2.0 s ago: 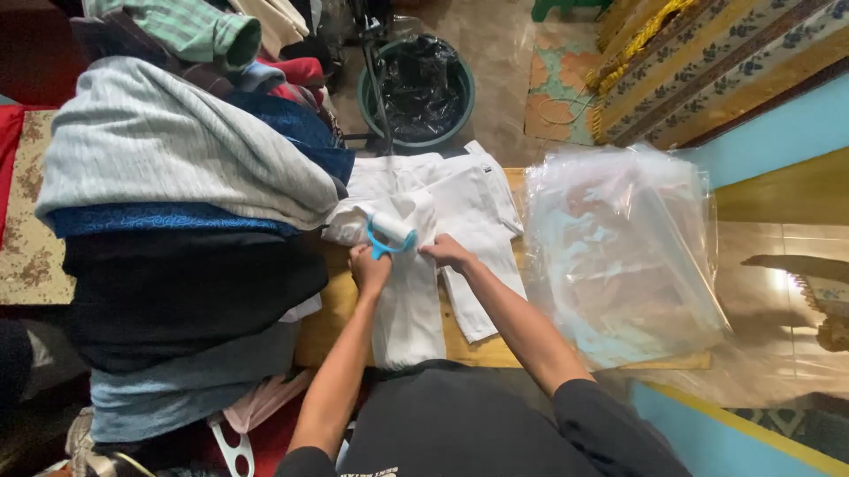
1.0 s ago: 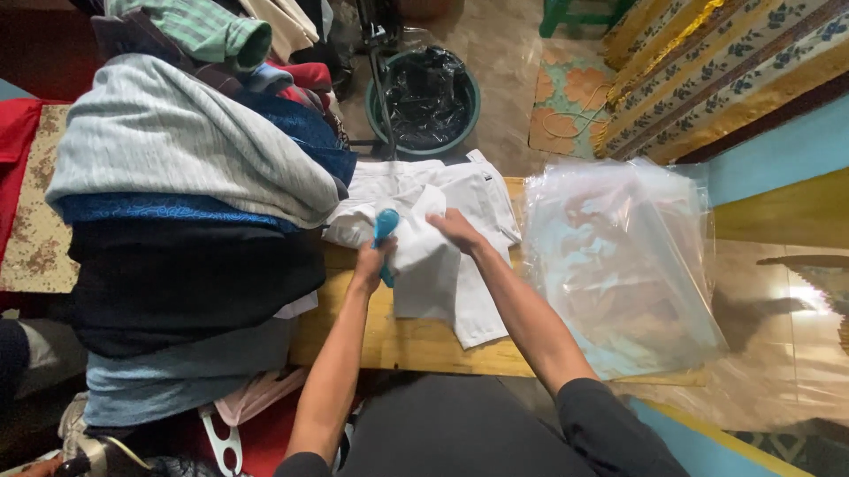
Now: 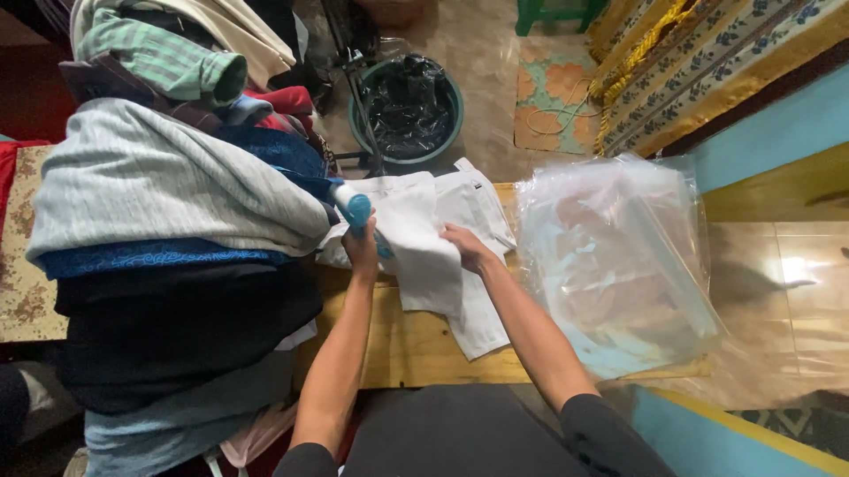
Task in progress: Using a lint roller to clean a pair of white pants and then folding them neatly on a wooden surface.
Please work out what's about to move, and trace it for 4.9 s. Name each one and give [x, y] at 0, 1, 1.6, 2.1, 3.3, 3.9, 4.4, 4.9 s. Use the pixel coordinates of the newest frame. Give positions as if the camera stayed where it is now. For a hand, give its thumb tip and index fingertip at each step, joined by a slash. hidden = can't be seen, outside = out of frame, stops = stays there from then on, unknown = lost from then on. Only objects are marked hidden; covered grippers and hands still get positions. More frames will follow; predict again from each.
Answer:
blue lint roller: [353, 209] [397, 250] [373, 246] [401, 278] [403, 299] [382, 307] [394, 271] [399, 276]
left hand: [373, 215]/[372, 210] [397, 271]/[398, 272] [380, 262]/[379, 267] [399, 298]/[397, 302] [393, 302]/[387, 300] [376, 305]/[369, 305] [393, 283]/[378, 288] [399, 285]/[384, 298]
right hand: [436, 231]/[438, 223] [432, 261]/[429, 263] [437, 261]/[446, 261] [431, 281]/[437, 281] [438, 299]/[439, 288] [443, 296]/[441, 285] [427, 304]/[443, 312] [425, 278]/[432, 276]

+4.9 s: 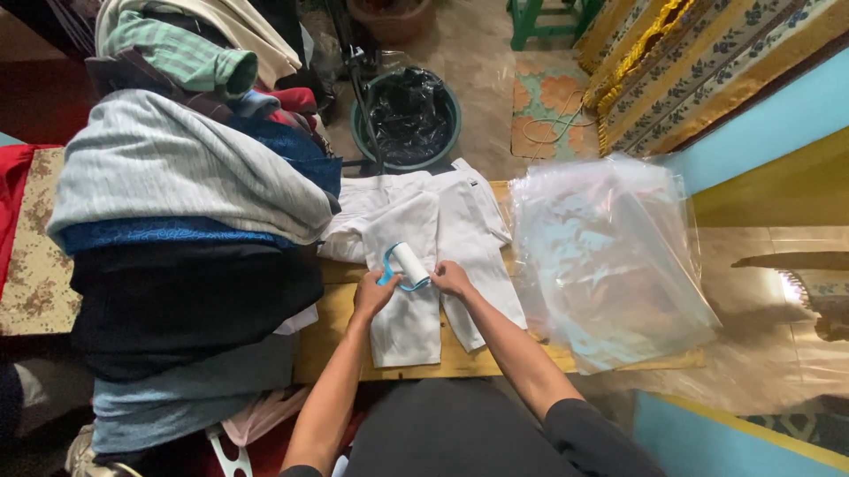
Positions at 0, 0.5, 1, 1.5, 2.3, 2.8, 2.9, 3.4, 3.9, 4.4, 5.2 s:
blue lint roller: [403, 268] [398, 254] [397, 255] [396, 250] [386, 254] [384, 236] [388, 240] [408, 263] [406, 273] [405, 314] [404, 264]
left hand: [403, 276]/[388, 289] [398, 264]/[386, 281] [394, 264]/[392, 272] [393, 258]/[390, 273] [386, 265]/[380, 281] [386, 246]/[372, 255] [387, 251]/[371, 257] [407, 269]/[399, 284] [403, 280]/[394, 292] [403, 321]/[390, 317] [395, 267]/[391, 273]
right hand: [427, 274]/[435, 272] [424, 265]/[426, 267] [424, 262]/[425, 264] [422, 256]/[425, 257] [422, 263]/[427, 264] [423, 250]/[433, 243] [424, 258]/[435, 251] [431, 286]/[435, 288] [424, 306]/[425, 294] [439, 315]/[449, 310] [441, 334]/[456, 326]

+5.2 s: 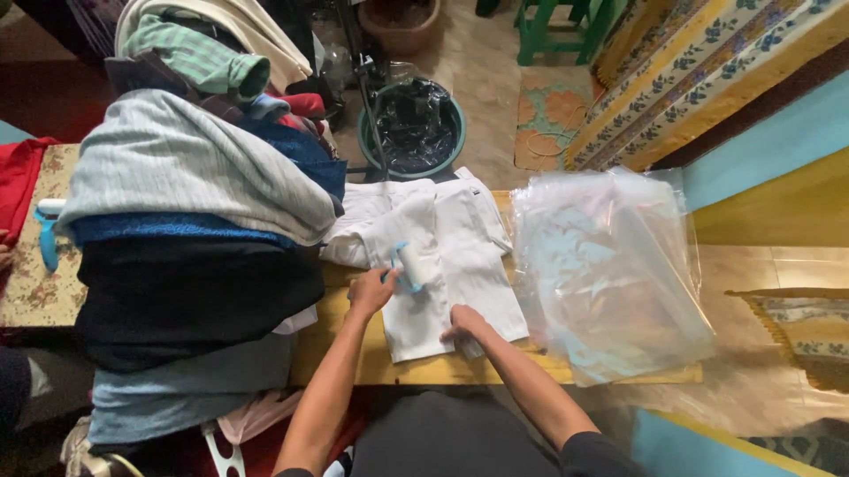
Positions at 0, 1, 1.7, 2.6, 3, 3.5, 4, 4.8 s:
blue lint roller: [405, 268] [384, 229] [403, 245] [409, 301] [406, 327] [405, 305] [394, 308] [573, 247]
white pants: [434, 258] [432, 257] [427, 266] [419, 277] [419, 279] [423, 298] [420, 302] [411, 327]
left hand: [396, 271]/[391, 276] [374, 233]/[374, 243] [403, 255]/[394, 264] [406, 310]/[390, 303] [401, 337]/[387, 338] [395, 310]/[385, 309] [386, 315]/[377, 319] [575, 264]/[559, 255]
right hand: [440, 340]/[455, 332] [429, 274]/[440, 246] [428, 278]/[436, 272] [454, 292]/[472, 264] [457, 299]/[463, 294] [460, 346]/[464, 347] [456, 284]/[460, 243] [451, 315]/[452, 268]

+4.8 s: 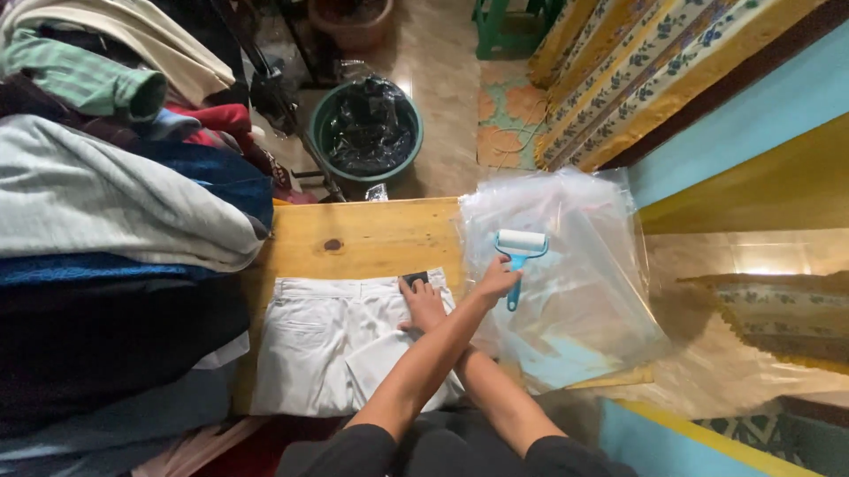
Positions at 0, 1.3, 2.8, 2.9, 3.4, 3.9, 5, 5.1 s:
white pants: [358, 344] [365, 335] [388, 383] [384, 363] [352, 316] [378, 354] [371, 323] [372, 319]
left hand: [524, 269]/[510, 259] [304, 298]/[294, 308] [364, 373]/[364, 363] [341, 343]/[340, 333] [258, 272]/[256, 273] [376, 327]/[365, 308] [272, 272]/[273, 260] [267, 264]/[266, 268]
right hand: [400, 329]/[400, 280] [401, 269]/[407, 253] [405, 395]/[404, 379] [416, 334]/[416, 325] [420, 245]/[426, 243] [405, 317]/[418, 310] [467, 228]/[468, 218] [464, 224]/[468, 198]

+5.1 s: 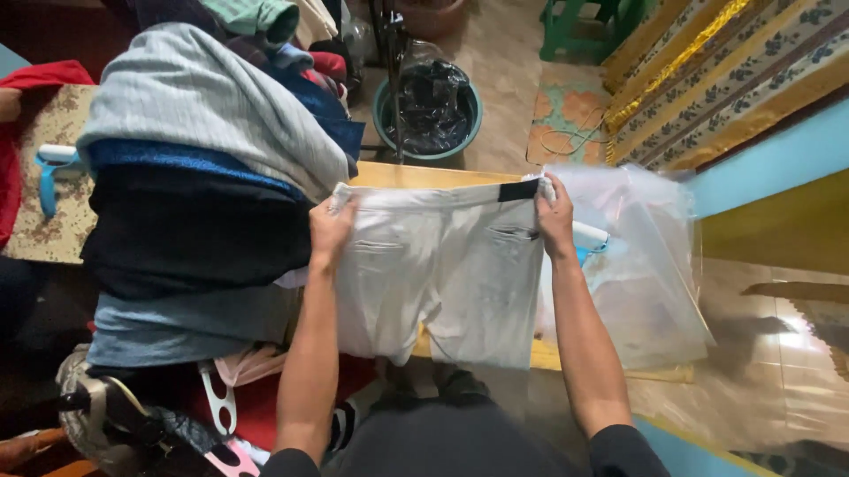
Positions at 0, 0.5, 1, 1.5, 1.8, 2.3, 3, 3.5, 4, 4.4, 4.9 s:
white pants: [440, 269] [450, 277] [449, 264] [433, 242] [446, 244] [458, 326] [446, 351] [446, 362] [452, 378] [444, 380] [446, 330]
left hand: [356, 200]/[353, 205] [447, 194]/[429, 184] [460, 219]/[453, 178] [418, 172]/[405, 171] [441, 210]/[413, 194] [435, 343]/[442, 305] [431, 356]/[421, 320] [417, 364]/[418, 343] [417, 367]/[409, 357] [403, 357]/[404, 345] [405, 299]/[395, 272]
right hand: [540, 194]/[546, 171] [444, 199]/[449, 165] [463, 185]/[454, 190] [497, 173]/[486, 175] [494, 175]/[482, 176] [508, 249]/[492, 262] [492, 281]/[490, 292] [498, 295]/[489, 321] [573, 321]/[552, 333] [554, 326]/[526, 309] [500, 295]/[504, 289]

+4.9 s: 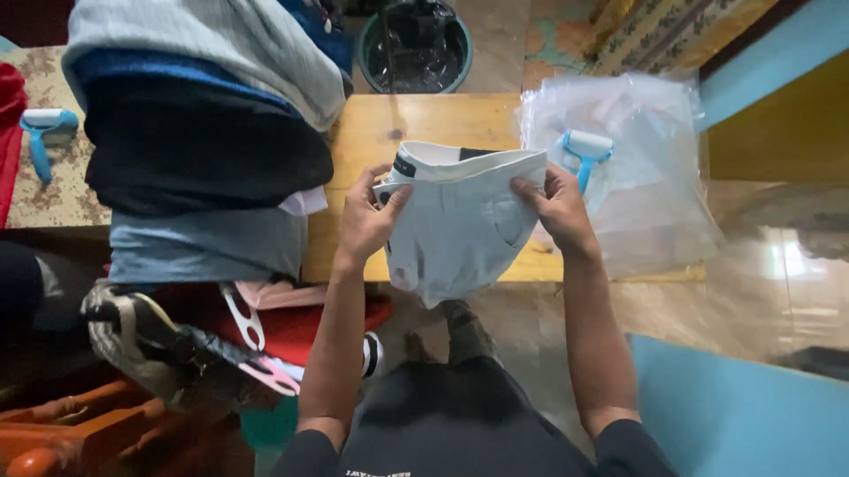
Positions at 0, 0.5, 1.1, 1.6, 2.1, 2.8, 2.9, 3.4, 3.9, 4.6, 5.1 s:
white pants: [458, 219] [438, 177] [439, 185] [439, 168] [437, 175] [437, 179] [438, 177] [435, 183] [438, 179] stops
left hand: [414, 186]/[401, 163] [406, 92]/[370, 94] [405, 192]/[389, 193] [403, 159]/[381, 150] [394, 199]/[394, 206] [413, 212]/[397, 207] [414, 212]/[406, 210] [408, 238]/[402, 240] [420, 259]/[411, 257] [406, 256]/[403, 271] [410, 263]/[399, 273]
right hand: [510, 179]/[513, 174] [470, 107]/[499, 91] [471, 194]/[478, 197] [471, 157]/[485, 152] [470, 216]/[476, 225] [472, 217]/[480, 229] [473, 216]/[482, 229] [472, 243]/[479, 251] [473, 253]/[478, 259] [463, 260]/[472, 270] [463, 257]/[481, 256]

